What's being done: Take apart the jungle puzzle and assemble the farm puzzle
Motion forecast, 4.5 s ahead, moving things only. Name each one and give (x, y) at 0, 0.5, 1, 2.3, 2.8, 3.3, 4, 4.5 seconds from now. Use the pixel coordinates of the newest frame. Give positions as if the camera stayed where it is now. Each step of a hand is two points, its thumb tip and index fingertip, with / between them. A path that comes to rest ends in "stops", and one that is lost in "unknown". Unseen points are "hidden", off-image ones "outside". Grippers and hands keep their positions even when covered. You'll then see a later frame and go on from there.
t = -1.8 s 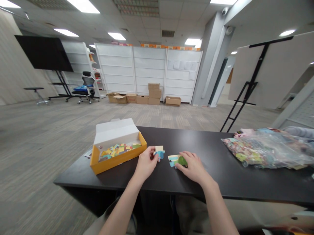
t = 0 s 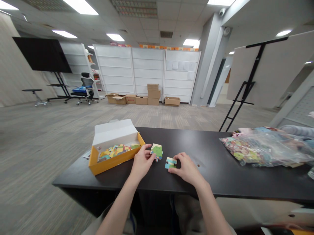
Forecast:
blue and cream puzzle piece stack: (158, 156) (167, 161) (142, 141) hidden hidden hidden hidden hidden
green puzzle piece: (157, 151) (170, 154) (144, 134) hidden hidden hidden hidden hidden
blue and green puzzle piece: (171, 163) (169, 159) (143, 138) hidden hidden hidden hidden hidden
clear plastic bag of farm puzzle pieces: (248, 148) (248, 148) (248, 148) (248, 148) (245, 148) (226, 137) (164, 150) (167, 156)
left hand: (156, 154)/(152, 147) (165, 157)/(165, 156) (140, 141)/(136, 135) (137, 149)/(140, 147) (131, 151)/(137, 150) (139, 144)/(137, 135) (158, 150)/(151, 143) (157, 153)/(157, 146)
right hand: (170, 170)/(173, 162) (174, 153)/(176, 155) (173, 153)/(175, 152) (252, 157)/(256, 156) (254, 153)/(257, 152) (226, 141)/(231, 138) (174, 159)/(172, 154) (181, 151)/(181, 153)

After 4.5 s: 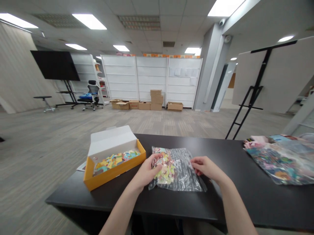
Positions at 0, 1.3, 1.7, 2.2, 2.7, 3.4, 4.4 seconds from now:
bunch of red and orange puzzle pieces: hidden hidden hidden hidden hidden (190, 158) (223, 168)
left hand: (163, 165)/(162, 156) (170, 174)/(166, 158) (171, 174)/(166, 158) (174, 174)/(169, 158) (171, 172)/(167, 158) (168, 171)/(165, 158) (162, 170)/(158, 157)
right hand: (189, 162)/(189, 164) (168, 163)/(169, 161) (171, 159)/(169, 160) (173, 158)/(171, 160) (178, 156)/(179, 159) (183, 158)/(184, 155) (195, 160)/(193, 161)

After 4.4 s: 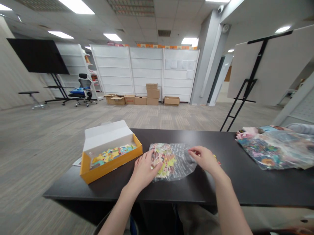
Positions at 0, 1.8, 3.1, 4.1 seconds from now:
left hand: (159, 162)/(155, 151) (154, 151)/(158, 149) (152, 156)/(151, 149) (154, 154)/(151, 147)
right hand: (190, 152)/(189, 153) (156, 162)/(162, 167) (189, 153)/(188, 154) (156, 168)/(156, 156)

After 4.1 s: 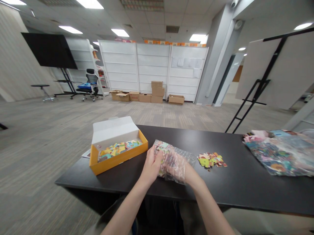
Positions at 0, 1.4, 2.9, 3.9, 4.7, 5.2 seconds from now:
clear plastic bag of farm puzzle pieces: (173, 162) (169, 161) (171, 164) (174, 165) (181, 170) (170, 158)
bunch of yellow and brown puzzle pieces: hidden (201, 157) (207, 150) stops
bunch of red and mint puzzle pieces: hidden hidden hidden (163, 146) (170, 151) (205, 147)
left hand: (160, 151)/(156, 144) (157, 154)/(151, 145) (160, 156)/(152, 143) (158, 147)/(165, 147) (167, 153)/(168, 149) (151, 147)/(158, 146)
right hand: (161, 165)/(162, 153) (201, 155)/(202, 155) (173, 162)/(169, 157) (171, 153)/(174, 156) (171, 153)/(170, 147) (207, 147)/(207, 141)

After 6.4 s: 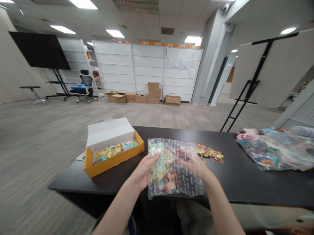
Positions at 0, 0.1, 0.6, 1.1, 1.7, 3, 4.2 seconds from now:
clear plastic bag of farm puzzle pieces: (174, 168) (174, 168) (174, 168) (175, 169) (175, 169) (160, 157) (167, 157)
bunch of mint green puzzle pieces: hidden hidden hidden (167, 147) (165, 152) (185, 154) (196, 160)
left hand: (161, 155)/(164, 152) (162, 155)/(164, 153) (160, 152)/(163, 153) (163, 154)/(167, 154) (164, 155)/(167, 155) (147, 147)/(155, 147) (155, 143)/(156, 141)
right hand: (175, 158)/(173, 155) (173, 158)/(172, 153) (163, 167)/(161, 158) (169, 155)/(169, 148) (166, 162)/(165, 153) (187, 152)/(188, 153) (165, 167)/(163, 157)

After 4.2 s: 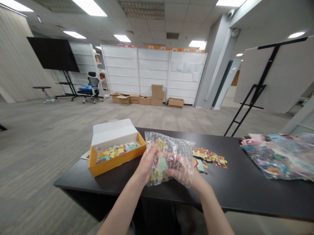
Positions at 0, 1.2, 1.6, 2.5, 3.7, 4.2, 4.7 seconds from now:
clear plastic bag of farm puzzle pieces: (169, 160) (168, 164) (165, 156) (162, 155) (162, 156) (159, 144) (158, 145)
bunch of mint and yellow puzzle pieces: (162, 164) (168, 157) (193, 145) hidden (179, 163) stops
bunch of yellow and orange puzzle pieces: hidden hidden hidden hidden (191, 146) (184, 161) (183, 162)
left hand: (158, 145)/(159, 143) (162, 161)/(163, 154) (151, 152)/(153, 146) (152, 154)/(154, 149) (155, 154)/(154, 145) (147, 147)/(148, 139) (146, 147)/(147, 139)
right hand: (167, 170)/(165, 159) (169, 159)/(168, 153) (196, 146)/(196, 141) unknown

